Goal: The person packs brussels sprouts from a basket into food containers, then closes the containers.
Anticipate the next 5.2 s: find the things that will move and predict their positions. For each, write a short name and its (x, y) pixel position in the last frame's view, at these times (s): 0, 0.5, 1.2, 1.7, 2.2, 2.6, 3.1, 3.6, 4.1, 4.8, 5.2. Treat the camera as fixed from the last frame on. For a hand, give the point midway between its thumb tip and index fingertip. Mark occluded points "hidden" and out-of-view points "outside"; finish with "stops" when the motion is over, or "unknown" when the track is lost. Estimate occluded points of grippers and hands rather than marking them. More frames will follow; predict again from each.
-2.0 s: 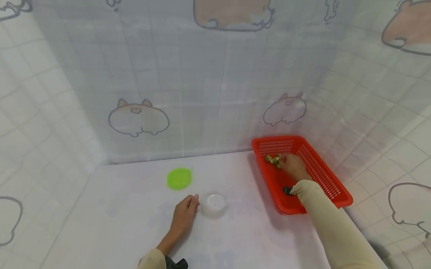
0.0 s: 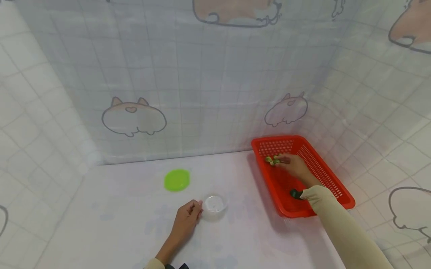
green brussels sprout: (277, 162) (276, 160) (247, 172) (222, 184) (208, 195) (204, 200) (204, 201) (205, 202) (206, 203) (208, 207) (208, 207)
right hand: (272, 163) (270, 162) (241, 174) (215, 187) (200, 199) (198, 203) (198, 206) (199, 206) (199, 205) (207, 194) (221, 181)

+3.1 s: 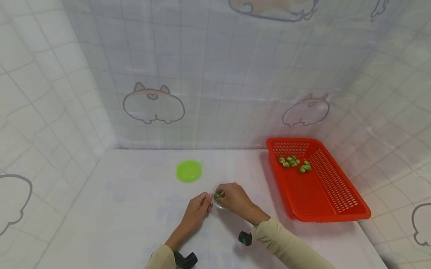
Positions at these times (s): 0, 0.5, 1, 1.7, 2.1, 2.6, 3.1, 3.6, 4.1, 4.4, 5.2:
right hand: (211, 199) (211, 200) (212, 198) (221, 189) (236, 178) (265, 160) (279, 155) (279, 156) (276, 158) stops

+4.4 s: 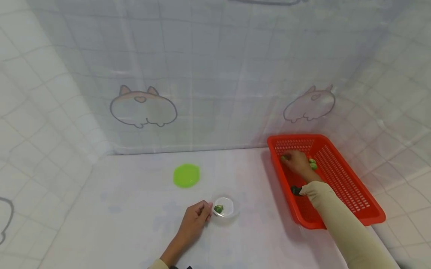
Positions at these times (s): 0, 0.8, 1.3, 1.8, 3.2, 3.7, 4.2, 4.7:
green brussels sprout: (283, 158) (282, 158) (283, 155) (284, 153) (244, 174) (229, 186) (220, 196) (216, 200)
right hand: (277, 158) (277, 158) (280, 155) (279, 153) (239, 175) (223, 188) (213, 198) (210, 203)

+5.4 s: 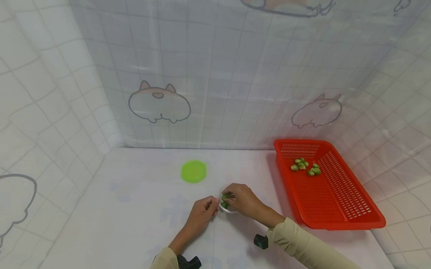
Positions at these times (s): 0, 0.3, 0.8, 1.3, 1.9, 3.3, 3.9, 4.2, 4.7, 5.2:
right hand: (218, 200) (217, 200) (220, 195) (228, 190) (243, 183) (290, 164) (290, 164) (290, 166) stops

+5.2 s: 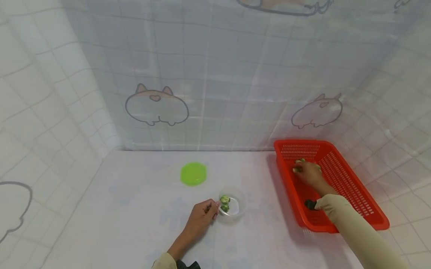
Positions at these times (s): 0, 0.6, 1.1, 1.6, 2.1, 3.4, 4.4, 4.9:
pale green brussels sprout: (295, 170) (295, 169) (295, 169) (296, 168) (296, 168) (295, 166) (279, 169) (267, 175)
right hand: (289, 169) (289, 169) (289, 169) (290, 168) (290, 169) (287, 167) (271, 169) (261, 175)

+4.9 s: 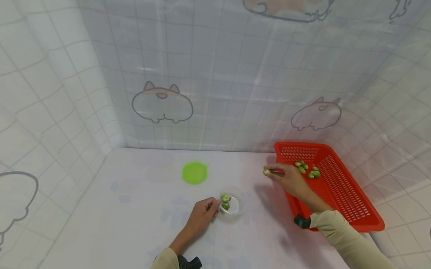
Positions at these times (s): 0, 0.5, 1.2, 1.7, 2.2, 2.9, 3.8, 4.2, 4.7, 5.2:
pale green brussels sprout: (267, 172) (258, 179) (245, 186) (236, 193) (230, 201) (228, 207) stops
right hand: (261, 173) (250, 181) (237, 188) (228, 196) (223, 204) (220, 212) (221, 210) (222, 208) (224, 206) (228, 201)

